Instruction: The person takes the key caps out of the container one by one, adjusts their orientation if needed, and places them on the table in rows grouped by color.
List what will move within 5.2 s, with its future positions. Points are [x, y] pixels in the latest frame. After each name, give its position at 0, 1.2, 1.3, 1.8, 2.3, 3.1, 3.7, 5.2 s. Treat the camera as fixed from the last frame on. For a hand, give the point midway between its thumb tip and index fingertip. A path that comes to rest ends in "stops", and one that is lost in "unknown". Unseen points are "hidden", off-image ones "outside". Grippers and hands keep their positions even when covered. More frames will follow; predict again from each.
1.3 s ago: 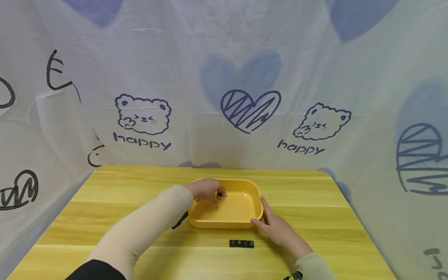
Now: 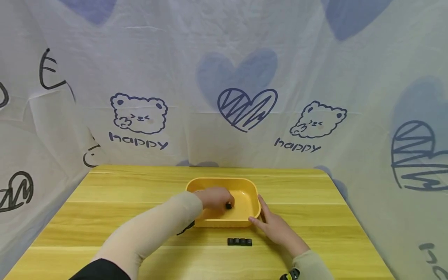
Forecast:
black key cap: [228, 206] [222, 206] [222, 207] [220, 215] [223, 232] [221, 241] [224, 241] [224, 241]
left hand: [226, 205] [224, 205] [224, 205] [224, 215] [225, 230] [220, 237] [223, 238] [221, 216]

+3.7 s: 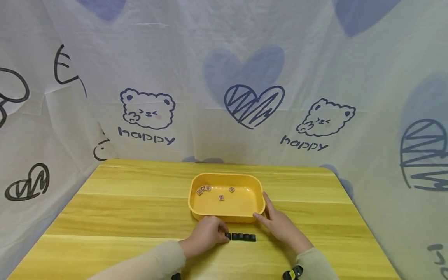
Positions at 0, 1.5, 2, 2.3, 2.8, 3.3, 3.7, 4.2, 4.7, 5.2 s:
pale pink key cap: [221, 198] [221, 198] [221, 198] [221, 198] [221, 195] [220, 192] [220, 190] [232, 199] [246, 217] [252, 236]
left hand: [227, 233] [226, 211] [223, 194] [223, 196] [224, 196] [219, 194] [221, 189] [232, 199] [245, 214] [250, 234]

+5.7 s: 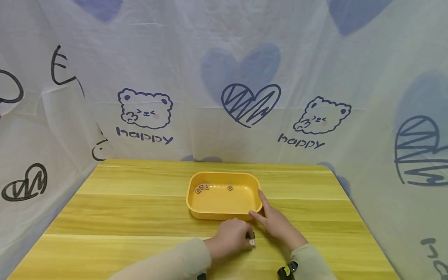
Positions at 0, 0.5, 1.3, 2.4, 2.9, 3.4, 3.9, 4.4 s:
pale pink key cap: [198, 190] [198, 190] [198, 190] hidden [203, 191] [204, 195] [206, 197] [213, 192]
left hand: [250, 239] [252, 241] [246, 231] [208, 193] [202, 189] [205, 194] [204, 195] [216, 192]

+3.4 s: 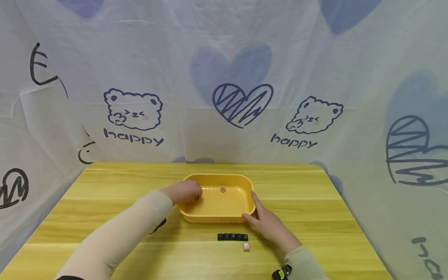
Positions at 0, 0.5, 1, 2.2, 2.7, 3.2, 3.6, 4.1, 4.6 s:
pale pink key cap: [196, 198] [199, 199] [205, 194] [232, 217] [238, 238] [237, 246] stops
left hand: [197, 196] [197, 197] [208, 195] [233, 214] [238, 235] [237, 243] [238, 242] [239, 242] [239, 238]

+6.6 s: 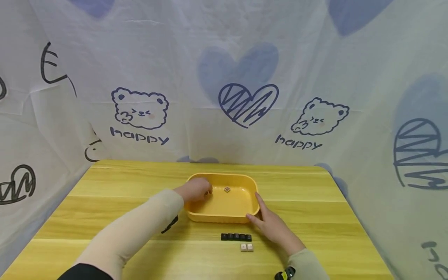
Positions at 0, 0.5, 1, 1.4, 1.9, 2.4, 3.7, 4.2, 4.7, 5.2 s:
pale pink key cap: [209, 192] [212, 199] [222, 203] [227, 206] [235, 224] [236, 238] [239, 246] stops
left hand: [209, 191] [214, 197] [223, 202] [228, 204] [235, 219] [236, 237] [237, 242] [235, 236] [222, 208] [224, 193]

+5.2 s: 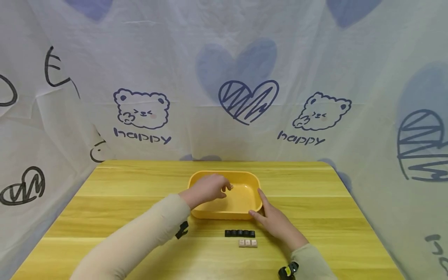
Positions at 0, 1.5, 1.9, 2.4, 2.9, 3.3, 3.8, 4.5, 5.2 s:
pale pink key cap: [231, 187] [229, 193] [227, 189] [228, 193] [233, 204] [233, 220] [232, 235] [234, 241] [236, 241]
left hand: [227, 191] [228, 194] [226, 193] [230, 192] [233, 203] [234, 216] [232, 231] [233, 237] [232, 237]

